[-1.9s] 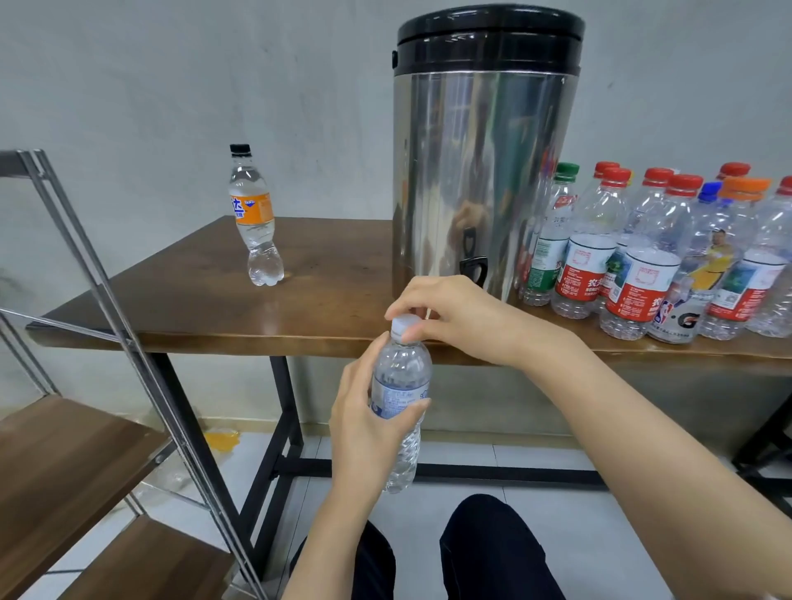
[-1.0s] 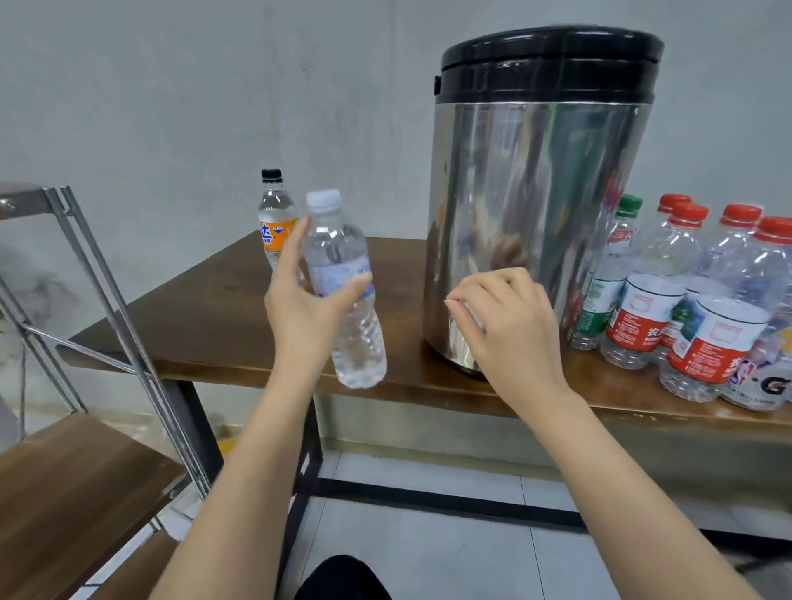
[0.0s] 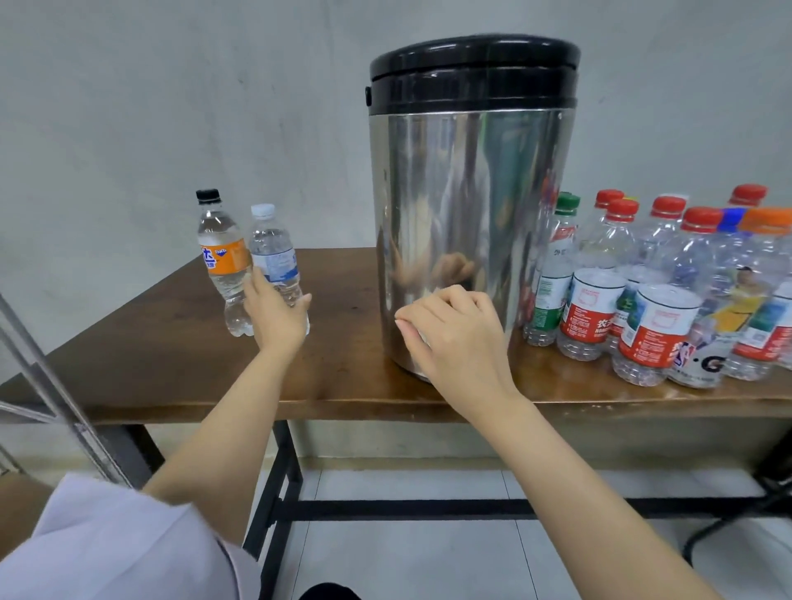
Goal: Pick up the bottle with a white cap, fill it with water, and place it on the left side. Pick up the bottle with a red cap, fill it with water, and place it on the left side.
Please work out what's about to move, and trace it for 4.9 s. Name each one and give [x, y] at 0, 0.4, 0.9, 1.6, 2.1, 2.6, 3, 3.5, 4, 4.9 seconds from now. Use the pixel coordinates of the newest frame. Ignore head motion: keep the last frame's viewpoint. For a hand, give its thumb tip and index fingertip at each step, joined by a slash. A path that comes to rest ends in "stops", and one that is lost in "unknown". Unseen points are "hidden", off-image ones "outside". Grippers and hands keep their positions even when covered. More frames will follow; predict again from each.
clear bottle with red and white label: [665, 307] [665, 307] [652, 310] [569, 420] [515, 440] [479, 508] [472, 492] [472, 485] [463, 476] [467, 476]
red bottle cap: [702, 219] [702, 219] [679, 205] [633, 318] [568, 394] [565, 378] [554, 382] [552, 392] stops
black dispenser tap lever: [471, 335] [471, 335] [471, 335] [471, 335] [471, 335] [471, 335] [471, 335] [471, 335] [467, 332] [503, 364]
left hand: [306, 296]/[258, 270] [480, 295]/[485, 274] [626, 351]/[625, 332] [648, 405]/[584, 345] [576, 471]/[526, 404] [522, 485]/[484, 441] [509, 463]/[467, 420] [504, 462]/[466, 417] [501, 463]/[456, 414] [501, 464]/[461, 412]
right hand: [404, 312]/[404, 312] [533, 335]/[530, 304] [671, 226]/[691, 195] [582, 320]/[582, 272] [535, 405]/[535, 380] [542, 387]/[543, 361] [541, 387]/[538, 357] [533, 358]/[535, 329] [466, 331]/[461, 307] [498, 369]/[491, 350]

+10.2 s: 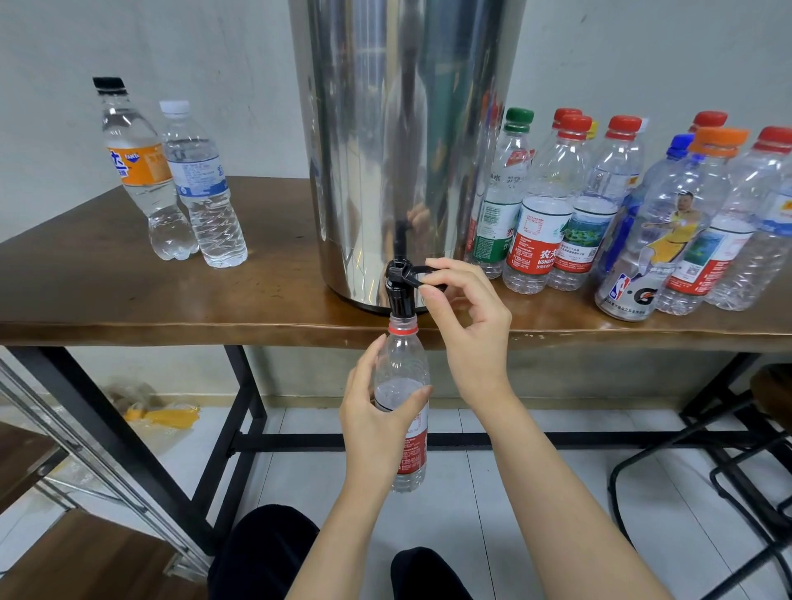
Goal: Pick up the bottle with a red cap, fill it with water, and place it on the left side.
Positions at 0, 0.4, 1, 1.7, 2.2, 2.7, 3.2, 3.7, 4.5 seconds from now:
clear bottle with red and white label: [403, 405] [403, 403] [403, 402] [403, 399] [401, 395] [400, 395] [398, 399] [355, 409] [265, 400]
red bottle cap: hidden hidden hidden hidden hidden hidden [486, 306] [502, 241] [260, 283]
black dispenser tap lever: [424, 275] [424, 275] [425, 276] [424, 276] [425, 277] [391, 245] stops
left hand: [428, 388]/[385, 334] [427, 386]/[386, 334] [428, 387]/[385, 336] [428, 383]/[386, 333] [426, 383]/[385, 332] [426, 384]/[385, 331] [424, 386]/[385, 336] [387, 392]/[347, 340] [322, 378]/[273, 312]
right hand: [427, 287]/[421, 281] [426, 286]/[422, 280] [427, 287]/[421, 278] [426, 287]/[422, 278] [440, 281]/[425, 274] [374, 231]/[371, 242] [469, 308]/[484, 287] [490, 249]/[492, 226] [283, 295]/[248, 274]

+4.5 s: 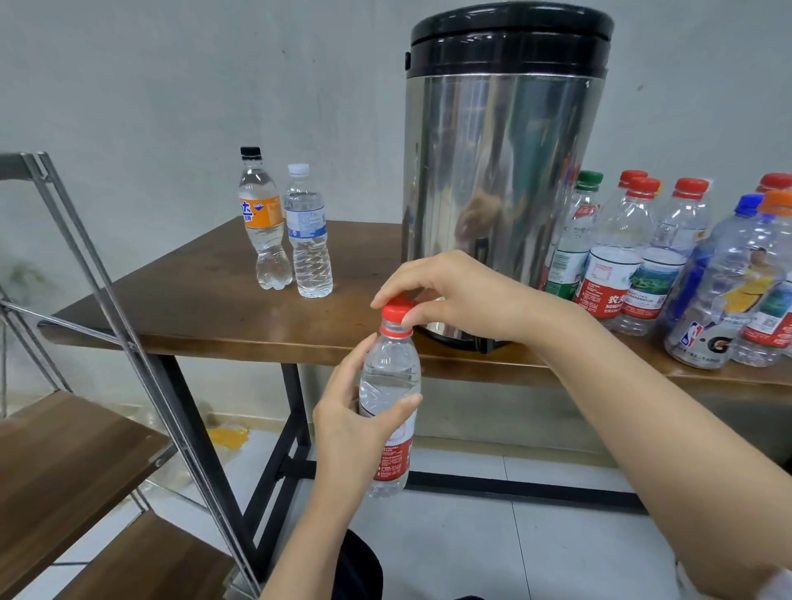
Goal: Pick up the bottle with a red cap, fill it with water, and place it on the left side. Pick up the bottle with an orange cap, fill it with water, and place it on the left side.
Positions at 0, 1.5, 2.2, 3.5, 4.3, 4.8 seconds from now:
clear bottle with red and white label: [390, 406] [235, 245] [215, 232] [247, 232] stops
red bottle cap: [398, 309] [222, 171] [196, 164] [217, 165] stops
clear Gatorade bottle with orange neck ring: [733, 287] [733, 287] [733, 287] [733, 287] [750, 277] [623, 316]
orange bottle cap: [780, 202] [780, 202] [780, 202] [780, 202] [788, 206] [630, 215]
left hand: [421, 396]/[383, 335] [261, 231]/[210, 197] [245, 279]/[190, 233] [595, 308]/[598, 294] [593, 338]/[600, 311] [676, 314]/[615, 258]
right hand: [398, 322]/[371, 303] [318, 285]/[322, 264] [323, 303]/[334, 279] [642, 307]/[666, 271] [693, 312]/[789, 300] [637, 357]/[636, 302]

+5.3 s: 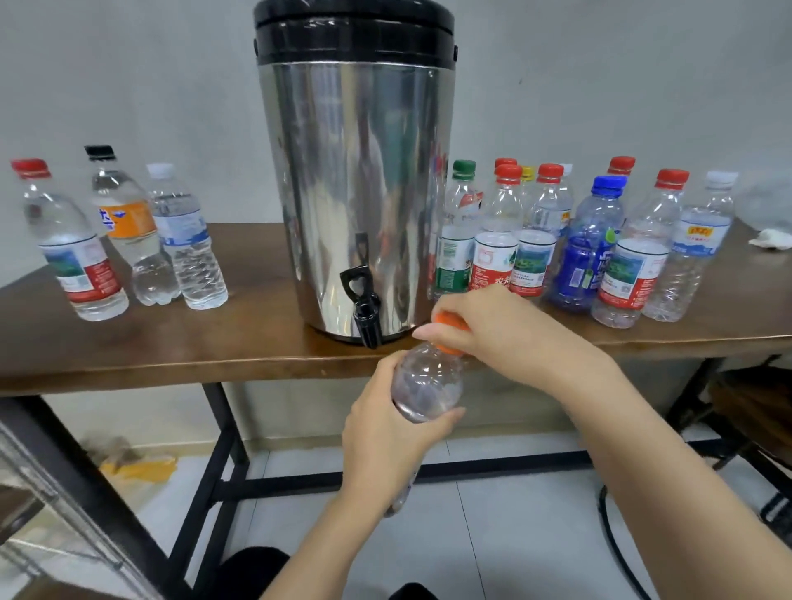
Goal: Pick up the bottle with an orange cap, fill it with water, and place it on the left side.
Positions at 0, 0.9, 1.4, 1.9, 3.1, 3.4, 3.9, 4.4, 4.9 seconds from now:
clear Gatorade bottle with orange neck ring: [421, 402] [371, 415] [367, 407] [369, 409] [368, 401] stops
orange bottle cap: [449, 329] [450, 328] hidden hidden [429, 325] stops
black dispenser tap lever: [356, 282] [356, 282] [358, 280] [382, 323] [384, 300] stops
left hand: [468, 412]/[423, 350] [405, 409]/[369, 365] [400, 398]/[360, 351] [407, 393]/[362, 348] [401, 394]/[360, 344] stops
right hand: [412, 329]/[443, 336] [434, 336]/[453, 313] [354, 281]/[354, 261] [371, 317]/[389, 314] [397, 302]/[394, 299] stops

